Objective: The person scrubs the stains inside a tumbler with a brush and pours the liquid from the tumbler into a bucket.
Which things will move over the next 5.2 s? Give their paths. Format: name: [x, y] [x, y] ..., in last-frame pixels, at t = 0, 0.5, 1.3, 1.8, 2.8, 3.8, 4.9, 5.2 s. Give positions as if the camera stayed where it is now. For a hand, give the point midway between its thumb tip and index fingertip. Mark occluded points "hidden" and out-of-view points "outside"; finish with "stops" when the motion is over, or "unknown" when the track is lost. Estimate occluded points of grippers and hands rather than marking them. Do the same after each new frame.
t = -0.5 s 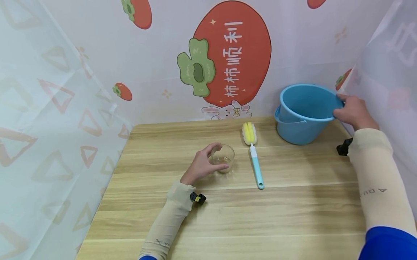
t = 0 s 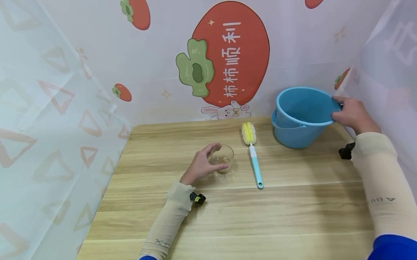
blue plastic bucket: [304, 117] [302, 122] [299, 133] [294, 141] [286, 155] stops
clear glass tumbler: [222, 158] [221, 158] [222, 158] [221, 158] [222, 158] [222, 158] [226, 118] [243, 108]
left hand: [221, 155] [221, 155] [221, 155] [221, 155] [221, 155] [221, 155] [228, 116] [244, 103]
right hand: [336, 104] [332, 108] [326, 118] [319, 126] [311, 139] [302, 136] stops

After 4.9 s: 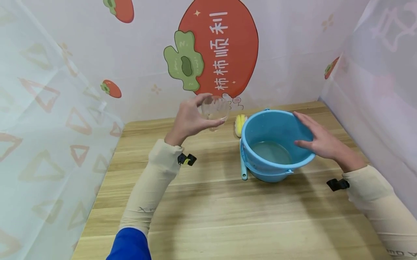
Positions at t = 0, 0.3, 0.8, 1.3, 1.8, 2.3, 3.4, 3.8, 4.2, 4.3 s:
clear glass tumbler: [215, 111] [231, 100] [263, 100] [267, 117] [265, 110] [267, 107] [272, 107] [271, 103] [264, 78] [253, 70]
left hand: [217, 109] [231, 95] [266, 99] [273, 121] [281, 118] [280, 119] [289, 117] [290, 111] [270, 76] [258, 68]

